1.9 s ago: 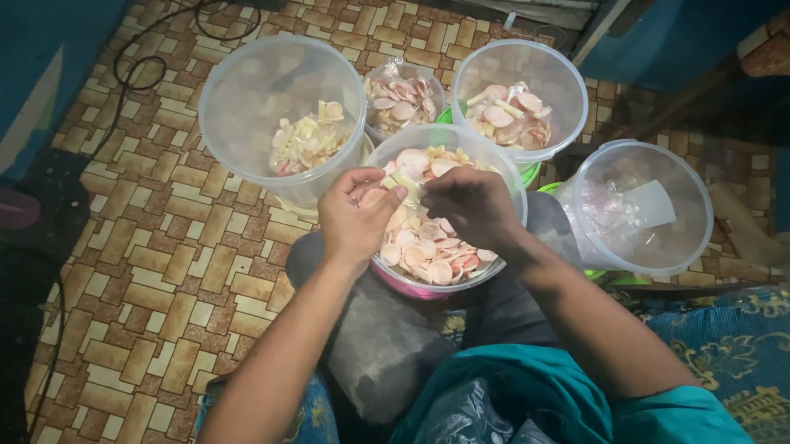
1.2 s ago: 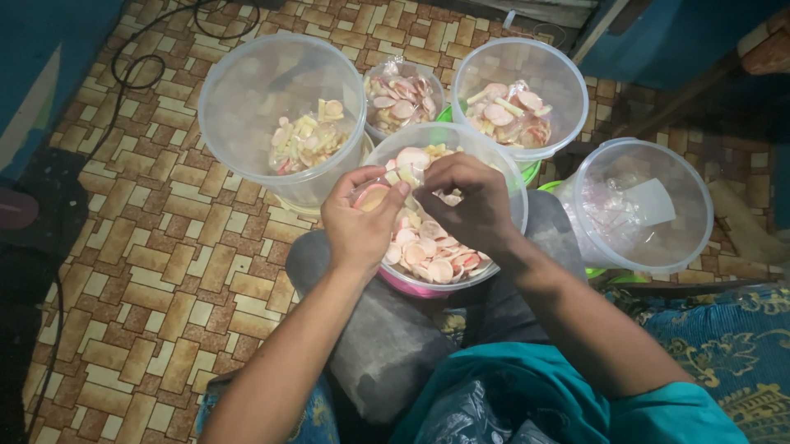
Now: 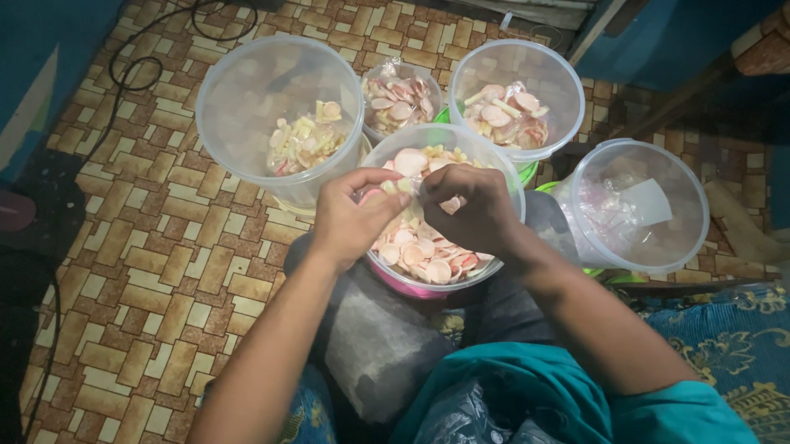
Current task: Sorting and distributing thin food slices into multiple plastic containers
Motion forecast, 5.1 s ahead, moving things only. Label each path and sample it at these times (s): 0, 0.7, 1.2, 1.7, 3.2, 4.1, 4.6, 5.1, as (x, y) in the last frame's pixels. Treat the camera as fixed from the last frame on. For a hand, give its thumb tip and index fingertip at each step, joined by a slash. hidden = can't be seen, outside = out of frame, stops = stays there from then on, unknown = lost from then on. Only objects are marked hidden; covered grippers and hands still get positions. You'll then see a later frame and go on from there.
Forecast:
small clear plastic bag with a tan slice and yellow sticks: (395, 190) (391, 193) (396, 212) (413, 221) (413, 229) (409, 227) (401, 232) (403, 224)
left hand: (412, 197)/(401, 172) (405, 191)/(391, 168) (398, 191)/(388, 171) (416, 190)/(405, 177) (404, 203)/(408, 193) (411, 199)/(404, 188) (409, 190)/(400, 186) (407, 188)/(395, 177)
right hand: (419, 199)/(436, 206) (415, 217)/(418, 198) (412, 203)/(413, 196) (416, 192)/(418, 183) (422, 215)/(420, 205) (424, 221)/(424, 211) (426, 223)/(426, 215) (423, 205)/(422, 208)

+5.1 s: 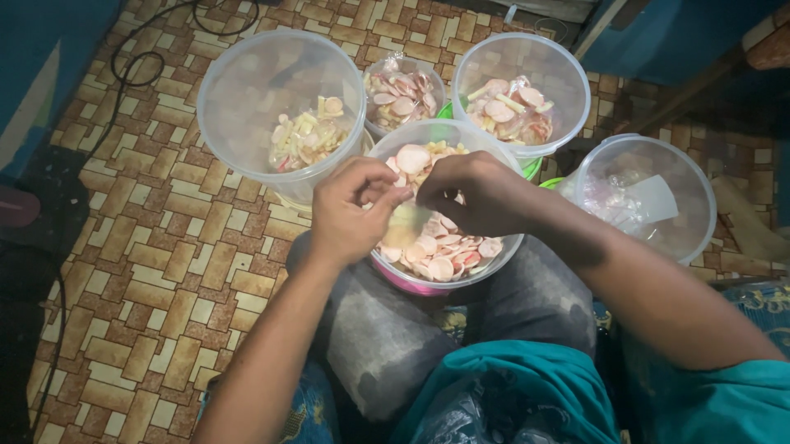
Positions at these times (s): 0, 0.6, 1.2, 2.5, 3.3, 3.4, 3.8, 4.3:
small clear plastic bag with a tan slice and yellow sticks: (404, 222) (401, 217) (402, 210) (393, 205) (378, 204) stops
left hand: (407, 186)/(395, 175) (399, 186)/(388, 171) (402, 186)/(389, 178) (390, 185)/(380, 170) (368, 199)/(373, 194) (366, 198)/(373, 195) (357, 202)/(369, 196) (358, 205)/(370, 203)
right hand: (424, 203)/(422, 206) (418, 213)/(426, 205) (419, 208)/(425, 207) (465, 202)/(456, 205) (423, 214)/(422, 210) (440, 214)/(433, 207) (411, 213)/(413, 208) (420, 176)/(420, 174)

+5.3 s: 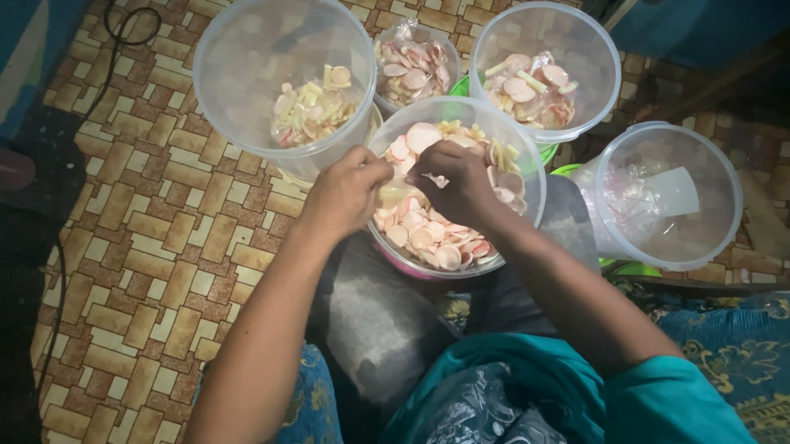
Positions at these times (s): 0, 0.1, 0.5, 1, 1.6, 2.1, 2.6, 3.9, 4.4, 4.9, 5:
small clear plastic bag with a tan slice and yellow sticks: (395, 192) (393, 193) (391, 193) (387, 190) (383, 184) (402, 182) (416, 186) (425, 198) (430, 190) (430, 189) (421, 192)
left hand: (374, 184)/(384, 185) (377, 182)/(385, 184) (382, 177)/(392, 176) (376, 173)/(379, 173) (371, 170)/(374, 169) (385, 172)/(391, 169) (413, 190)/(418, 171) (417, 194)/(416, 194) (408, 188)/(405, 188) (411, 202)/(403, 190) (411, 198)/(405, 193)
right hand: (407, 176)/(411, 174) (399, 180)/(402, 177) (399, 195)/(391, 180) (423, 160)/(411, 156) (413, 192)/(412, 192) (422, 177)/(418, 177) (426, 183)/(430, 189) (428, 184)/(429, 189) (450, 169)/(448, 180) (435, 198)/(434, 174) (424, 195)/(427, 193)

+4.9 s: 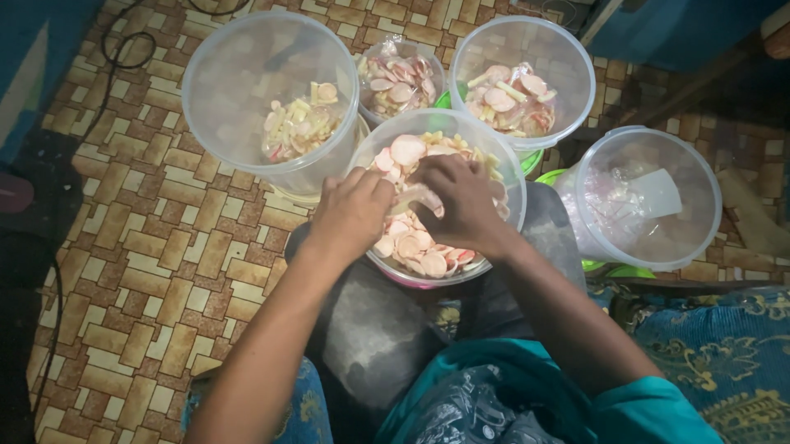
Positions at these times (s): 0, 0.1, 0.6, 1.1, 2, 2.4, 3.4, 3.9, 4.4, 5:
small clear plastic bag with a tan slice and yellow sticks: (411, 197) (402, 200) (407, 202) (407, 207) (500, 128) hidden hidden hidden hidden hidden
small clear plastic bag: hidden hidden hidden hidden hidden hidden hidden (440, 198) (422, 208) (412, 201)
left hand: (393, 210)/(385, 199) (393, 206)/(387, 201) (389, 203)/(385, 199) (394, 215)/(393, 203) (383, 220)/(378, 221) (395, 217)/(379, 229) (396, 228)/(394, 230) (416, 214)/(398, 216) (419, 202)/(420, 194) (414, 232)/(419, 170)
right hand: (416, 206)/(413, 183) (405, 203)/(407, 201) (423, 197)/(425, 197) (419, 207)/(424, 206) (544, 118)/(536, 117) (638, 168)/(638, 157) (618, 171)/(619, 168) (461, 186)/(465, 179) (425, 206)/(431, 206) (422, 190)/(421, 181)

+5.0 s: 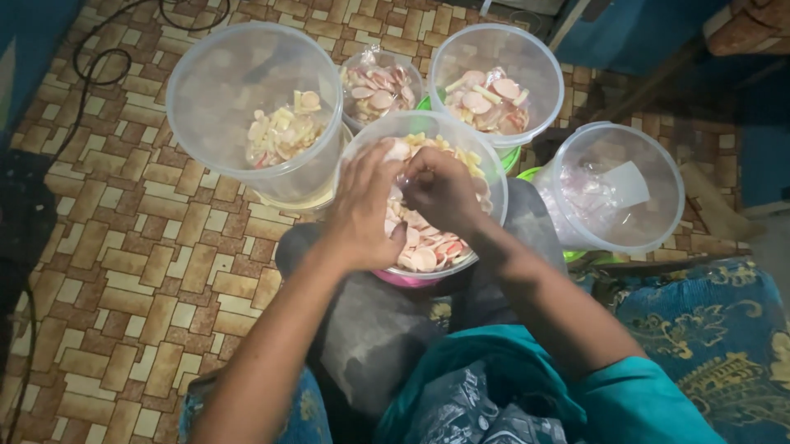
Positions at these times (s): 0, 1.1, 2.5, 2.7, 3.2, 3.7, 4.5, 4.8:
small clear plastic bag: (397, 197) (380, 195) (394, 195) (393, 195) (392, 196) (381, 187) (364, 173) (343, 158)
round pink food slice: hidden (417, 199) (407, 197) (404, 200) hidden hidden (345, 184) (335, 171)
left hand: (402, 226)/(403, 166) (366, 201)/(366, 183) (372, 195)/(371, 190) (375, 202)/(370, 192) (393, 208)/(375, 196) (392, 218)/(379, 199) (333, 159)/(313, 140) (316, 152)/(297, 139)
right hand: (406, 187)/(405, 178) (417, 202)/(417, 195) (405, 186)/(411, 183) (410, 191)/(407, 184) (389, 200)/(401, 186) (382, 220)/(386, 169) (420, 191)/(417, 195) (399, 201)/(399, 196)

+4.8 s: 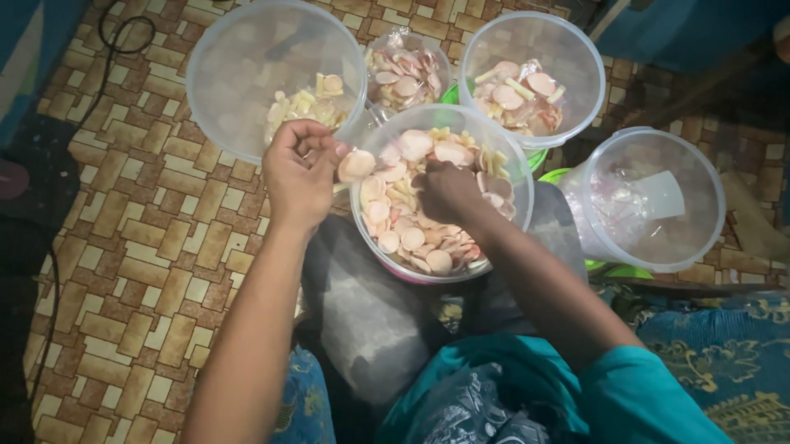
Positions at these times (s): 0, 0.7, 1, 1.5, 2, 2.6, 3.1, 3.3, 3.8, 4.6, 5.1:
small clear plastic bag: (365, 150) (388, 173) (397, 176) (400, 178) (404, 175) (404, 174) (405, 185) (402, 187) (410, 175) (408, 179) (354, 156)
round pink food slice: (357, 164) (368, 181) (377, 188) (380, 190) (392, 194) (396, 189) (400, 198) (398, 201) (406, 188) (399, 192) (348, 175)
pale yellow food stick: hidden (447, 165) (433, 167) (423, 167) (406, 165) (402, 165) (404, 173) (402, 178) (410, 167) (405, 173) (348, 149)
left hand: (338, 143)/(319, 128) (363, 154)/(339, 132) (371, 161)/(349, 139) (374, 167)/(357, 143) (391, 173)/(378, 149) (395, 181)/(382, 141) (390, 171)/(400, 157) (392, 166)/(403, 150) (395, 174)/(379, 136) (388, 169)/(365, 140) (328, 145)/(309, 130)
right hand: (419, 196)/(419, 190) (464, 164)/(459, 153) (454, 165)/(448, 154) (441, 166)/(438, 154) (427, 158)/(430, 150) (421, 169)/(427, 155) (415, 173)/(418, 162) (410, 173)/(412, 162) (431, 158)/(429, 158) (431, 173)/(435, 183) (429, 191)/(419, 182)

